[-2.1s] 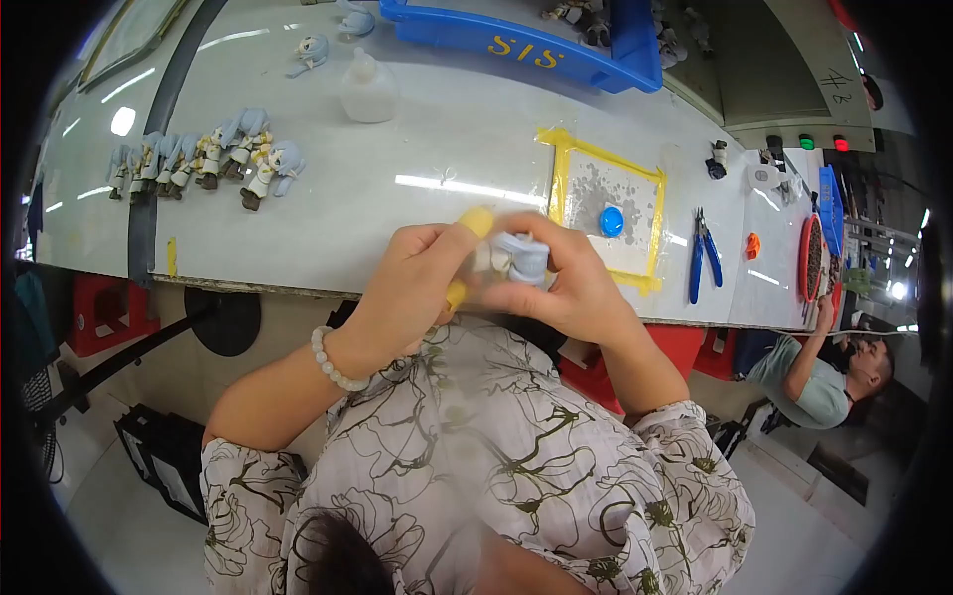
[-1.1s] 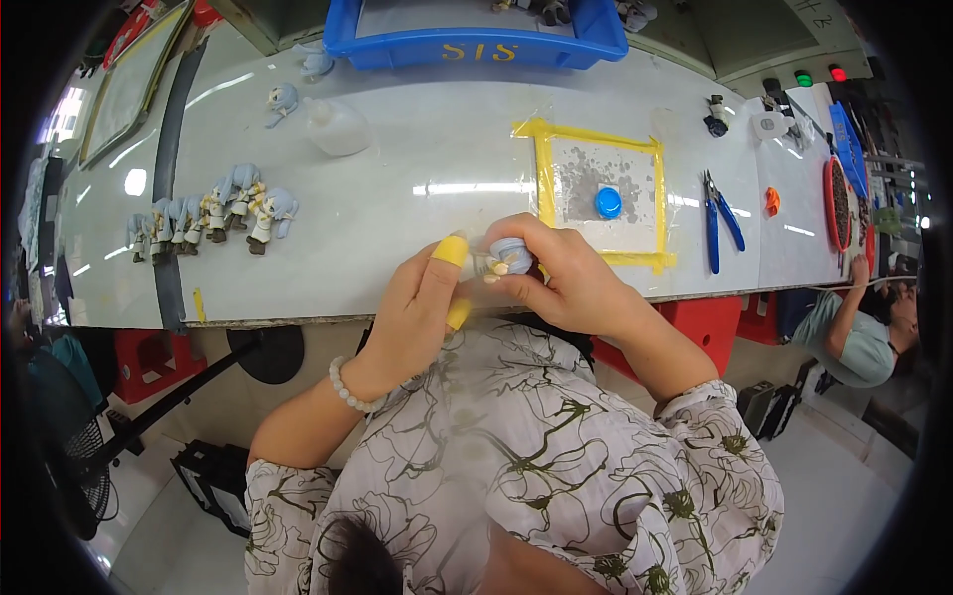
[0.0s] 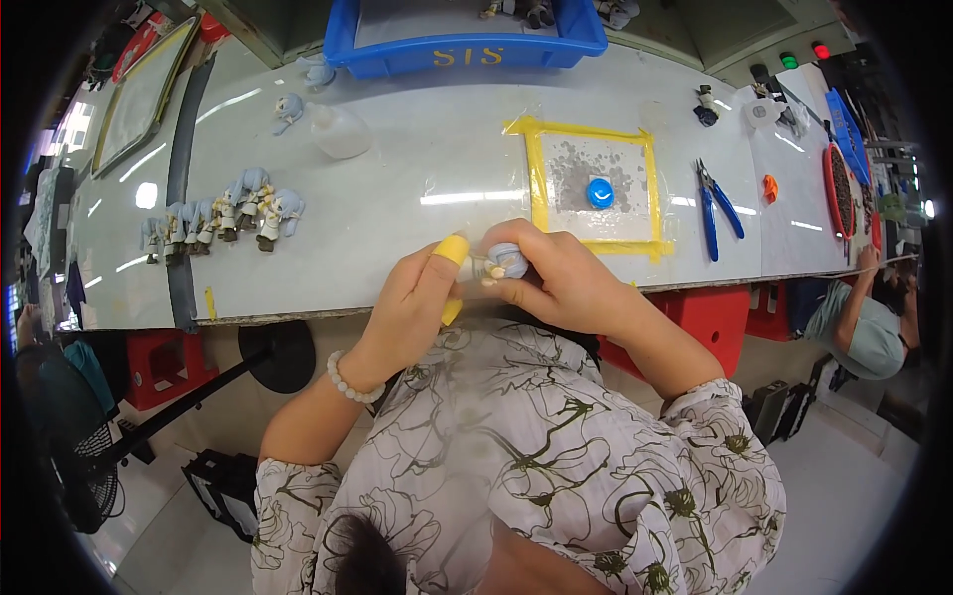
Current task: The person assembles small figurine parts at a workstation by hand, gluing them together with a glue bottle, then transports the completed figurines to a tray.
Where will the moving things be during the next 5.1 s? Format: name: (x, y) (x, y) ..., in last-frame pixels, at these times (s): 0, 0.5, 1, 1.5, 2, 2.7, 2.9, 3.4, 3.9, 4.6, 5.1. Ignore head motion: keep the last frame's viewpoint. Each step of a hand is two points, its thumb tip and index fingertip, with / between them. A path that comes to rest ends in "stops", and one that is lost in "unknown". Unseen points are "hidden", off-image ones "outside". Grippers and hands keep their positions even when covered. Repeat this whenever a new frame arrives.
blue-haired figurine in white outfit: (488, 266) (485, 341) (499, 373) (561, 367) (669, 353) (706, 355) (707, 358) (741, 255) (837, 289) (881, 300) (889, 283)
left hand: (447, 245)/(467, 268) (438, 334)/(463, 348) (464, 366)/(468, 378) (543, 356)/(546, 362) (667, 361)/(667, 341) (702, 354)/(699, 349) (705, 361)/(702, 336) (735, 259)/(732, 228) (839, 282)/(837, 266) (881, 303)/(879, 286) (883, 284)/(887, 265)
right hand: (488, 292)/(488, 247) (485, 359)/(491, 317) (495, 387)/(508, 355) unknown

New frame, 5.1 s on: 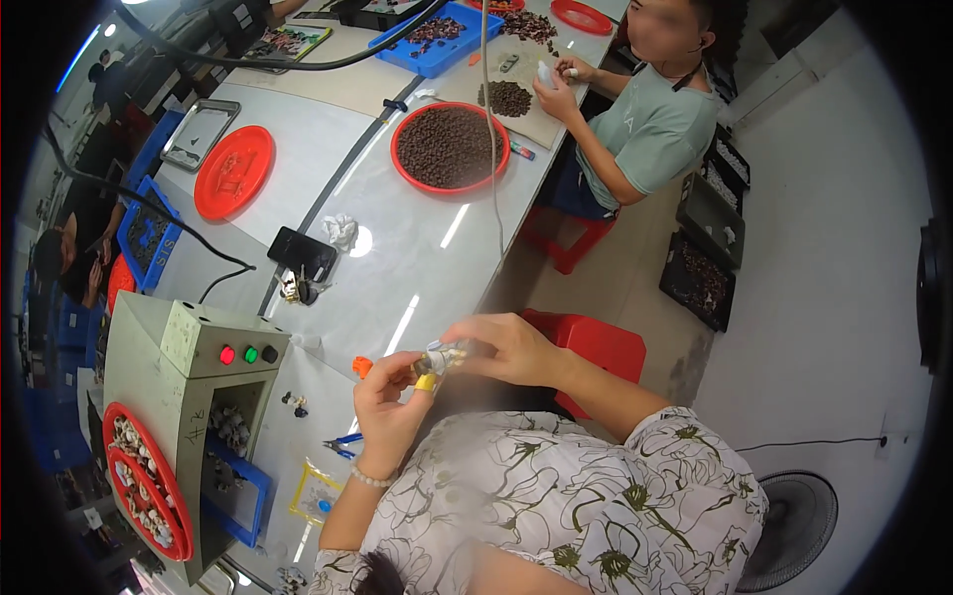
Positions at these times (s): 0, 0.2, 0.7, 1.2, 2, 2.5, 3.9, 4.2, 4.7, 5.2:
blue-haired figurine in white outfit: (439, 358) (452, 317) (455, 236) (451, 230) (417, 284) (402, 304) (406, 304) (407, 303) (411, 297) (418, 293)
translucent glue bottle with yellow nozzle: (545, 76) (545, 76) (542, 93) (552, 103) (483, 210) (448, 246) (461, 257) (465, 256) (478, 246) (488, 248)
left hand: (428, 382)/(417, 354) (437, 344)/(428, 323) (448, 264)/(435, 249) (454, 262)/(434, 246) (436, 321)/(413, 308) (421, 333)/(402, 328) (426, 332)/(407, 329) (427, 332)/(409, 327) (431, 327)/(411, 321) (436, 323)/(418, 317)
right hand: (460, 369)/(449, 340) (505, 304)/(489, 262) (544, 112)/(534, 99) (551, 109)/(548, 100) (517, 245)/(494, 207) (486, 267)/(458, 236) (484, 271)/(455, 241) (486, 272)/(457, 241) (492, 264)/(464, 230) (497, 265)/(473, 231)

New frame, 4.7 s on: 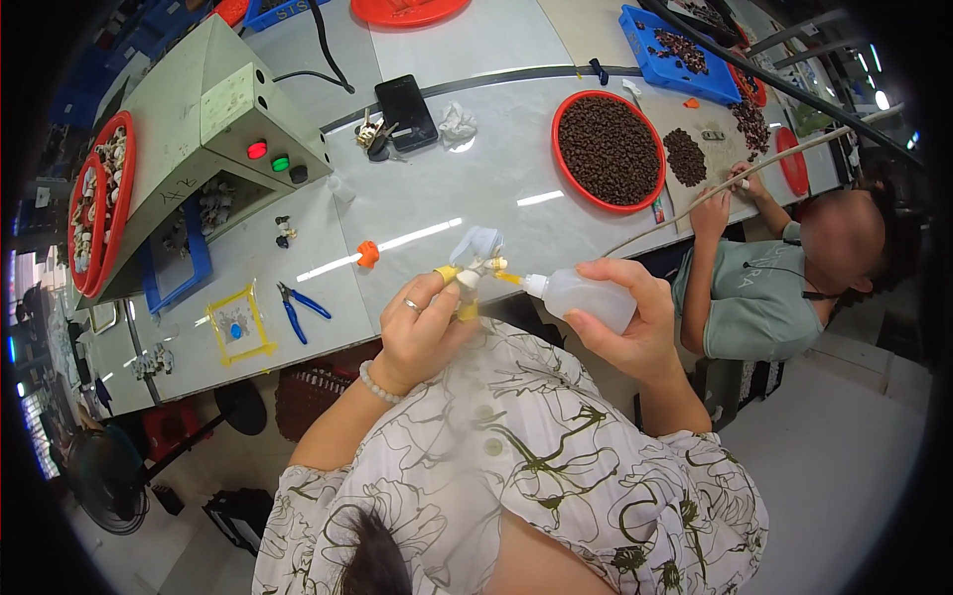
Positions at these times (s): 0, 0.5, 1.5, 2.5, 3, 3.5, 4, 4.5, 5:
blue-haired figurine in white outfit: (474, 260) (483, 264) (480, 230) (454, 230) (361, 327) (332, 385) (351, 425) (329, 398) (297, 375)
translucent glue bottle with yellow nozzle: (582, 297) (586, 303) (732, 202) (720, 176) (720, 176) (720, 176) (720, 176) (720, 176) hidden
left hand: (464, 300)/(455, 285) (472, 301)/(464, 289) (468, 275)/(465, 252) (455, 281)/(437, 259) (347, 361)/(332, 331) (304, 393)/(316, 381) (328, 430)/(338, 417) (310, 395)/(322, 389) (282, 365)/(294, 368)
right hand: (572, 315)/(583, 267) (574, 319)/(589, 274) (724, 203)/(729, 192) (765, 182)/(772, 181) (377, 345)/(359, 305) (354, 388)/(336, 366) (365, 432)/(349, 413) (347, 407)/(332, 386) (294, 390)/(304, 370)

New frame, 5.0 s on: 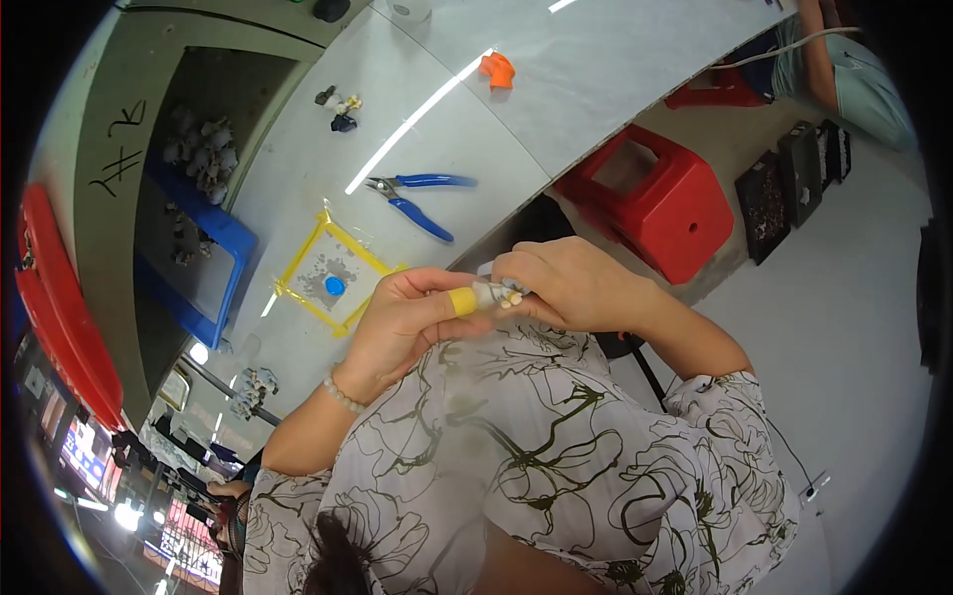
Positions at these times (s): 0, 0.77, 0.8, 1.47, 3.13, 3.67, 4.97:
blue-haired figurine in white outfit: (493, 293) (517, 299) (515, 298) (451, 334) (346, 365) (337, 365) (338, 366)
left hand: (462, 293)/(479, 284) (500, 296)/(507, 295) (498, 297)/(506, 295) (434, 345)/(442, 331) (341, 374)/(340, 365) (332, 374)/(330, 363) (332, 374)/(327, 370)
right hand: (502, 318)/(498, 279) (524, 310)/(523, 293) (522, 310)/(522, 294) (462, 342)/(456, 330) (360, 363)/(345, 362) (346, 362)/(335, 358) (347, 362)/(339, 359)

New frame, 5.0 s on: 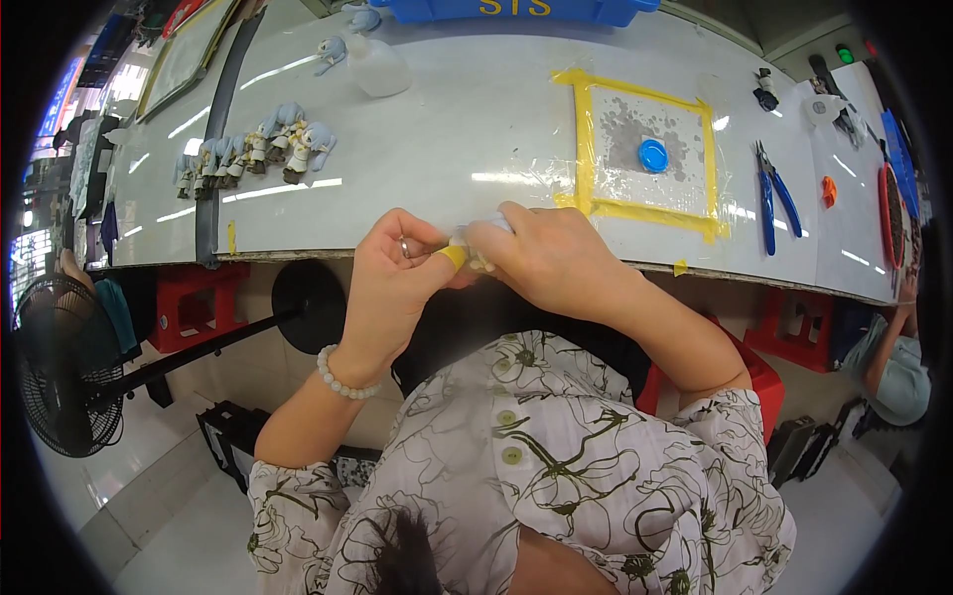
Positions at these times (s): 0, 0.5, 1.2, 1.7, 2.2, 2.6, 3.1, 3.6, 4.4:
blue-haired figurine in white outfit: (472, 250) (477, 249) (484, 248) (485, 247) (487, 231) (493, 220) (492, 224) (472, 234) (486, 228)
left hand: (446, 250)/(443, 236) (448, 247)/(436, 227) (453, 245)/(443, 238) (454, 243)/(441, 239) (454, 225)/(440, 225) (463, 215)/(451, 214) (459, 219)/(446, 220) (446, 230)/(433, 228) (456, 229)/(457, 202)

